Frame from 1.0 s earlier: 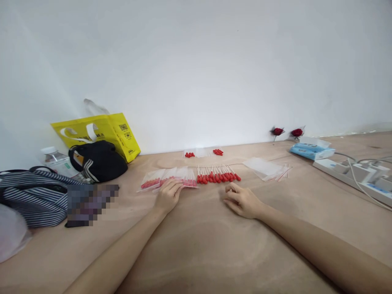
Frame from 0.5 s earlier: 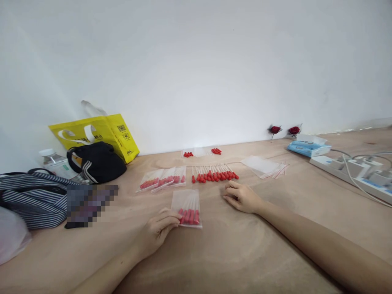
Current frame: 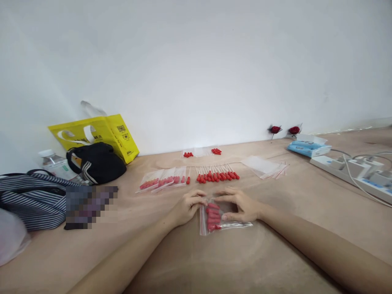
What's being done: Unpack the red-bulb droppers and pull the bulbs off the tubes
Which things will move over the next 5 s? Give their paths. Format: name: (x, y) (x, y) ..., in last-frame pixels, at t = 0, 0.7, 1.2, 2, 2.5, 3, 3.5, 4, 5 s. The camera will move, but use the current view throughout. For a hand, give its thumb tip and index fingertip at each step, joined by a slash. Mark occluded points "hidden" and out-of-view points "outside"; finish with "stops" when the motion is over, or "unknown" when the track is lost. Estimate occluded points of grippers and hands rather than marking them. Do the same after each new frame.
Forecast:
clear zip bag: (224, 218) (223, 206) (221, 211) (221, 212) (221, 213) (220, 215) (224, 211) (218, 209) (219, 207)
left hand: (200, 202)/(207, 208) (210, 205)/(201, 192) (211, 207)/(202, 192) (205, 206)/(208, 211) (205, 205)/(208, 207) (205, 206)/(203, 212) (198, 203)/(203, 205) (206, 204)/(207, 204) (209, 216)/(208, 208)
right hand: (224, 219)/(213, 201) (217, 202)/(213, 195) (207, 202)/(203, 204) (209, 201)/(210, 207) (209, 203)/(207, 207) (207, 205)/(210, 210) (213, 200)/(207, 198) (229, 234)/(217, 196) (220, 218)/(215, 194)

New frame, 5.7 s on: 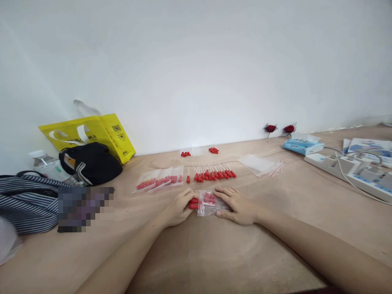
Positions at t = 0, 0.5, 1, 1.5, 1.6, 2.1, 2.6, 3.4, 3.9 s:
bunch of red-bulb droppers: (198, 204) (194, 207) (180, 222) (177, 186) (185, 179) (192, 175) stops
bunch of red-bulb droppers: (213, 198) (213, 198) (213, 198) (213, 198) (213, 198) (213, 198) (213, 198) (212, 205) (207, 210)
left hand: (194, 206)/(199, 205) (194, 212)/(201, 207) (190, 220)/(187, 219) (184, 181)/(175, 185) (191, 172)/(186, 177) (194, 166)/(192, 166) (198, 203)/(198, 204) (211, 213)/(211, 208) (203, 213)/(212, 205)
right hand: (218, 217)/(213, 194) (218, 217)/(213, 194) (218, 218)/(213, 194) (218, 218)/(213, 194) (218, 218)/(213, 194) (218, 217)/(213, 194) (219, 217)/(213, 195) (221, 225)/(211, 200) (221, 223)/(211, 200)

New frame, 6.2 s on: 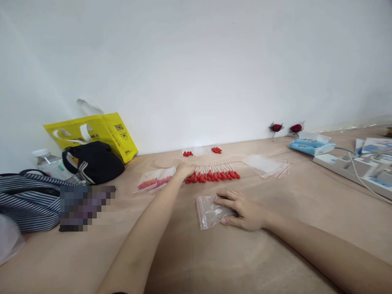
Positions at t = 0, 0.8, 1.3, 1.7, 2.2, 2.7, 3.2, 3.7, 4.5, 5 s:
clear zip bag: (213, 212) (219, 193) (263, 166) stops
clear zip bag: (162, 179) (162, 179) (162, 179) (163, 178) (169, 190) (235, 233) (222, 203) (219, 203) (224, 218) (227, 225)
left hand: (195, 165)/(193, 170) (193, 174)/(194, 171) (193, 175)/(192, 173) (167, 186)/(171, 176) (178, 199)/(175, 204) (213, 239)/(216, 246) (203, 202)/(207, 198) (209, 204)/(199, 190) (212, 217)/(206, 195) (209, 211)/(206, 192)
right hand: (223, 226)/(214, 202) (236, 196)/(227, 199) (255, 169)/(255, 169) (239, 185)/(236, 181) (237, 187)/(234, 186) (233, 215)/(222, 198) (226, 220)/(214, 201) (223, 217)/(213, 200) (208, 209)/(205, 212) (210, 206)/(209, 211)

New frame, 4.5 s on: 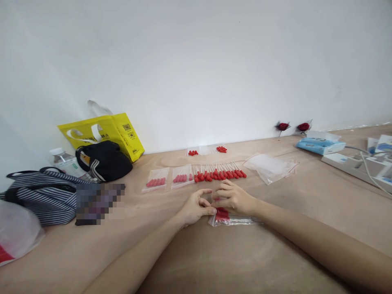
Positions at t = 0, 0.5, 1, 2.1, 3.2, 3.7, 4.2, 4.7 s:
clear zip bag: (232, 215) (235, 222) (234, 220) (226, 205) (227, 205) (220, 203) stops
bunch of red-bulb droppers: hidden hidden hidden (222, 207) (219, 206) (203, 201) (198, 203) (184, 209)
left hand: (219, 214)/(213, 193) (217, 208)/(212, 190) (213, 205)/(210, 191) (218, 215)/(219, 203) (218, 212)/(219, 206) (196, 203)/(198, 198) (201, 208)/(200, 207) (188, 209)/(182, 208)
right hand: (215, 206)/(212, 209) (217, 203)/(216, 208) (218, 197)/(215, 201) (232, 213)/(222, 195) (232, 211)/(222, 196) stops

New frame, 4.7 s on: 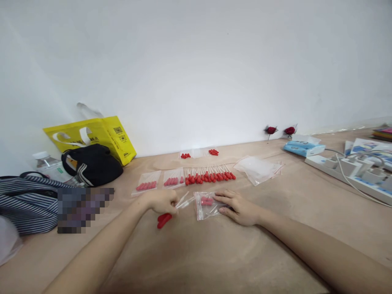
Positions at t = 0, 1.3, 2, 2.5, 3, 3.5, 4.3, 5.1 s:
bunch of red-bulb droppers: (171, 212) hidden (198, 175) (198, 175) (198, 175) (198, 175) hidden hidden
bunch of red-bulb droppers: (211, 202) (211, 202) (211, 202) (205, 207) (201, 209) (172, 189) (221, 173) (220, 174)

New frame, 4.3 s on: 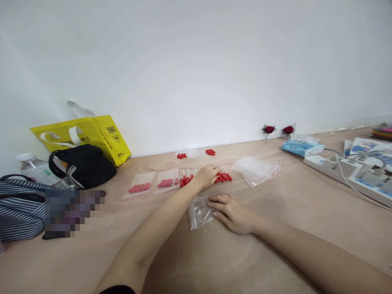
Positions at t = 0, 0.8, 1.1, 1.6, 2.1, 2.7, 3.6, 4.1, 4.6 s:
clear zip bag: (203, 212) (206, 217) (204, 215) (248, 170) (253, 171) stops
clear zip bag: (168, 180) (168, 180) (168, 180) (168, 181) (159, 195) (183, 219) (185, 220) (185, 225) (186, 227)
left hand: (219, 176)/(222, 174) (198, 246)/(210, 216) (197, 247)/(207, 217) (169, 190)/(167, 181) (167, 203)/(165, 205) (184, 238)/(190, 229) (203, 212)/(200, 195) (195, 202)/(199, 194) (197, 203)/(206, 205)
right hand: (215, 216)/(205, 206) (220, 232)/(207, 205) (220, 224)/(210, 214) (258, 168)/(252, 166) (238, 180)/(237, 179) (207, 246)/(200, 223) (202, 208)/(203, 199) (201, 210)/(201, 212) (199, 211)/(203, 216)

